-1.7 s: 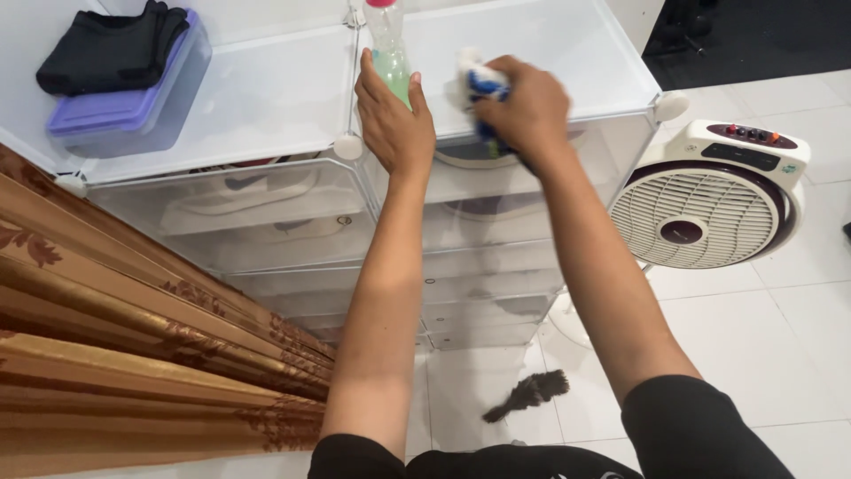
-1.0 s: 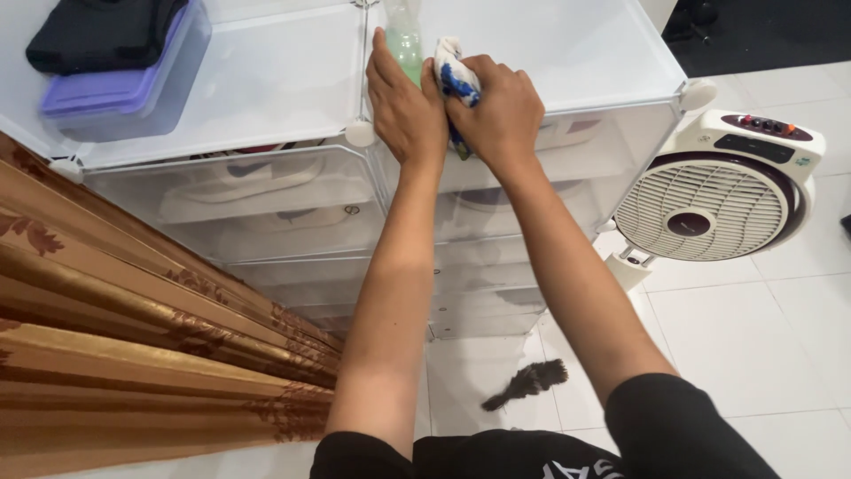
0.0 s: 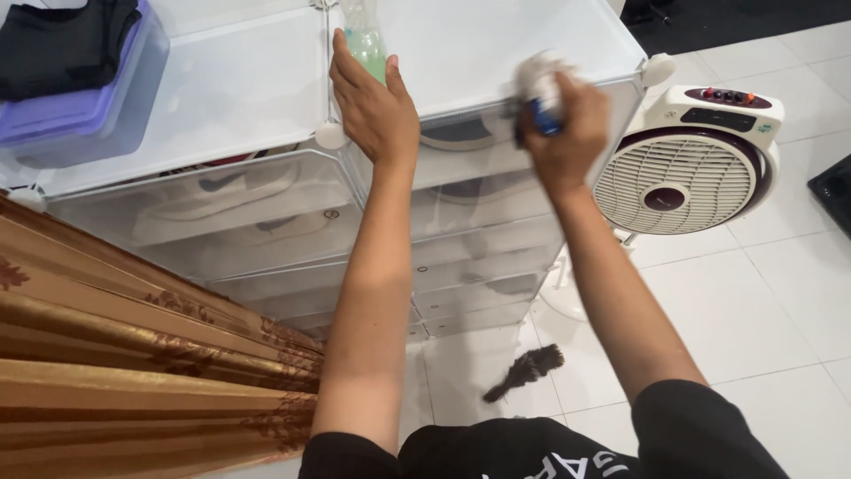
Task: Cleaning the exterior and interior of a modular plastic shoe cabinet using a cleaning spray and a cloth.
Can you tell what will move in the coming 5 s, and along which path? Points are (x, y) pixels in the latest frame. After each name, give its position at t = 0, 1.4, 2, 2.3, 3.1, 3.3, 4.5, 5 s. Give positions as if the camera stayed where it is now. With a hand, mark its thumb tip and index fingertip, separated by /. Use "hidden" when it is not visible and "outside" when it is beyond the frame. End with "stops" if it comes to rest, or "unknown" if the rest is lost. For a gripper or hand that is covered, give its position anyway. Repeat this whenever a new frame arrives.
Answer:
spray bottle with green liquid and pink nozzle: (364, 40) (253, 83) (265, 86) (264, 90) (266, 94) (264, 101) (282, 115) (282, 115)
white cloth with blue flowers: (537, 96) (364, 109) (451, 137) (371, 161) (512, 151) (402, 187) (432, 221) (460, 211)
left hand: (394, 59)/(334, 30) (277, 92)/(214, 73) (287, 92)/(226, 71) (287, 93)/(223, 79) (282, 92)/(219, 79) (281, 94)/(221, 83) (352, 168)/(310, 149) (462, 226)/(427, 199)
right hand: (529, 104)/(559, 72) (363, 128)/(367, 92) (439, 145)/(464, 125) (383, 177)/(378, 151) (492, 156)/(531, 141) (407, 197)/(414, 171) (432, 238)/(442, 205) (485, 206)/(469, 193)

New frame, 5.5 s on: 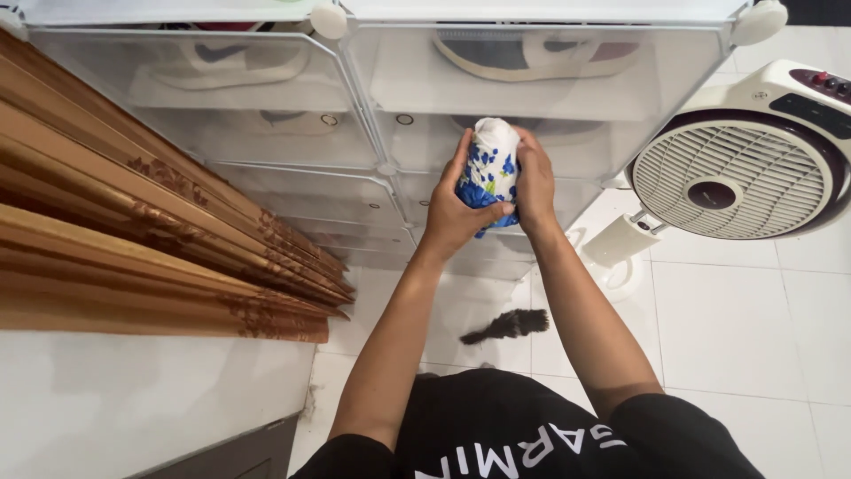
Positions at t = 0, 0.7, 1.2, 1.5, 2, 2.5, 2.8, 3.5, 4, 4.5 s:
white cloth with blue flowers: (489, 173) (502, 179) (496, 164) (488, 105) outside outside outside outside outside outside
left hand: (515, 208)/(468, 129) (502, 220)/(488, 180) (514, 215)/(459, 125) (511, 109)/(482, 74) outside outside outside outside outside outside
right hand: (523, 146)/(506, 135) (541, 156)/(516, 146) (521, 115)/(501, 112) (502, 43)/(516, 43) outside outside outside outside outside outside

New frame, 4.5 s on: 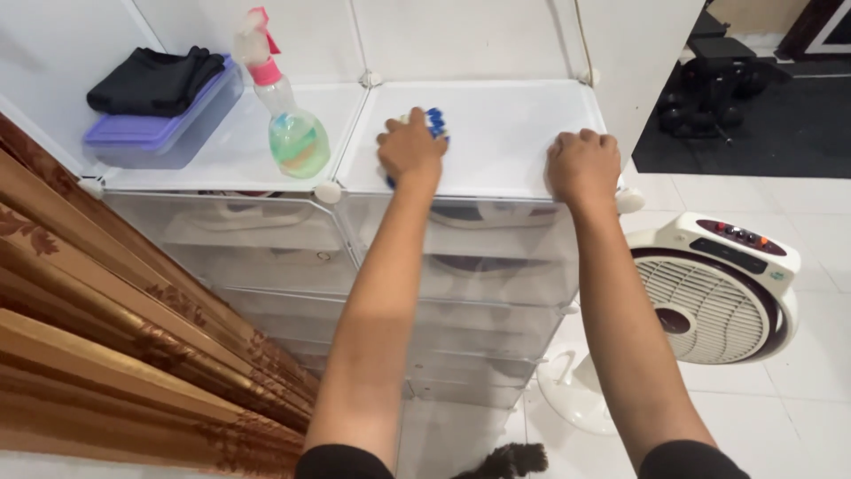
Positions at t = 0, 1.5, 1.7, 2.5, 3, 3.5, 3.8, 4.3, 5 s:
white cloth with blue flowers: (427, 126) (547, 103) (528, 101) (567, 99) (421, 105) (449, 143) (377, 134) (506, 151) (446, 135)
left hand: (446, 142)/(417, 119) (556, 120)/(542, 88) (522, 114)/(526, 88) (561, 116)/(569, 83) (416, 116)/(416, 98) (447, 164)/(442, 126) (373, 154)/(367, 121) (501, 179)/(501, 132) (442, 158)/(438, 119)
right hand: (554, 144)/(558, 145) (586, 159)/(584, 132) (586, 161)/(586, 133) (583, 159)/(582, 133) (574, 157)/(571, 136) (534, 154)/(547, 142) (533, 156)/(544, 137) (550, 148)/(554, 144) (551, 153)/(552, 147)

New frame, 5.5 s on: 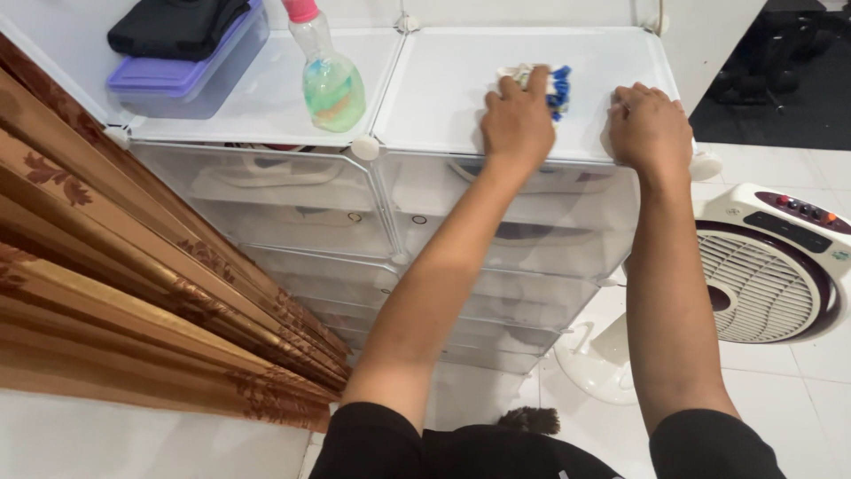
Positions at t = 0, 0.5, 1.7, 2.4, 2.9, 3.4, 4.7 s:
white cloth with blue flowers: (549, 88) (453, 65) (499, 55) (462, 89) (503, 60) (479, 100) (464, 86)
left hand: (539, 110)/(542, 67) (449, 88)/(436, 53) (488, 81)/(485, 42) (459, 107)/(453, 74) (494, 82)/(495, 42) (476, 121)/(472, 81) (462, 109)/(451, 73)
right hand: (619, 109)/(619, 97) (622, 107)/(619, 97) (621, 111)/(620, 96) (617, 112)/(614, 103) (617, 109)/(635, 90) (611, 110)/(628, 91) (607, 113)/(623, 95)

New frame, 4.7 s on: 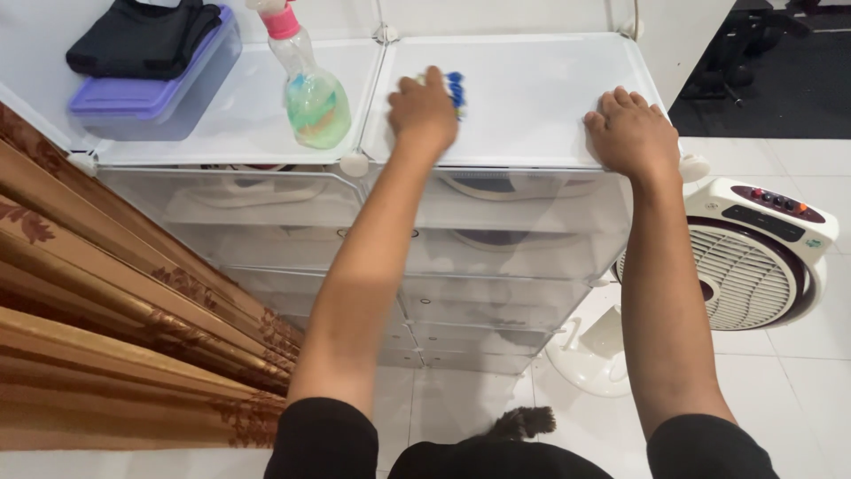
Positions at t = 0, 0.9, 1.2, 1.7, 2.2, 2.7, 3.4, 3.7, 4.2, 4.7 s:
white cloth with blue flowers: (449, 90) (503, 110) (448, 84) (543, 57) (556, 102) (527, 61) (548, 112) (434, 75) (503, 91) (429, 88)
left hand: (448, 114)/(435, 78) (498, 128)/(497, 87) (443, 102)/(436, 70) (553, 70)/(539, 36) (549, 126)/(551, 81) (516, 83)/(521, 42) (539, 139)/(543, 88) (426, 92)/(416, 61) (500, 114)/(495, 71) (427, 107)/(419, 67)
right hand: (593, 113)/(606, 94) (594, 114)/(605, 102) (598, 112)/(610, 96) (598, 112)/(612, 95) (613, 115)/(610, 113) (612, 113)/(613, 105) (611, 113)/(611, 114) (615, 110)/(614, 114) (614, 112)/(613, 110) (615, 113)/(614, 106)

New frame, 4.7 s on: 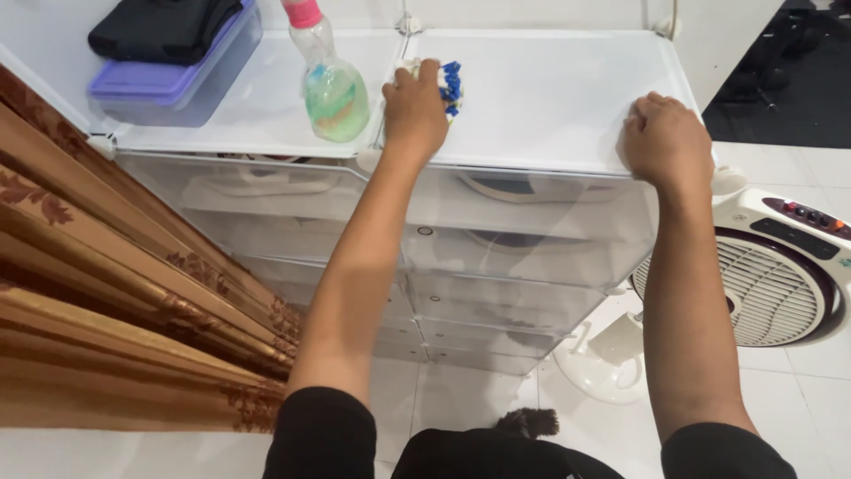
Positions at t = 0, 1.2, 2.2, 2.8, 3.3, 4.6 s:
spray bottle with green liquid and pink nozzle: (331, 85) (331, 85) (450, 71) (496, 53) (494, 60) (501, 67)
white cloth with blue flowers: (445, 85) (280, 90) (292, 80) (291, 79) (298, 81) (301, 96)
left hand: (442, 105)/(436, 64) (284, 109)/(250, 70) (298, 96)/(270, 63) (298, 94)/(272, 64) (305, 96)/(271, 62) (311, 116)/(282, 79)
right hand: (635, 119)/(636, 111) (511, 106)/(515, 81) (410, 35)/(397, 21) outside (469, 13)/outside (485, 107)/(522, 86)

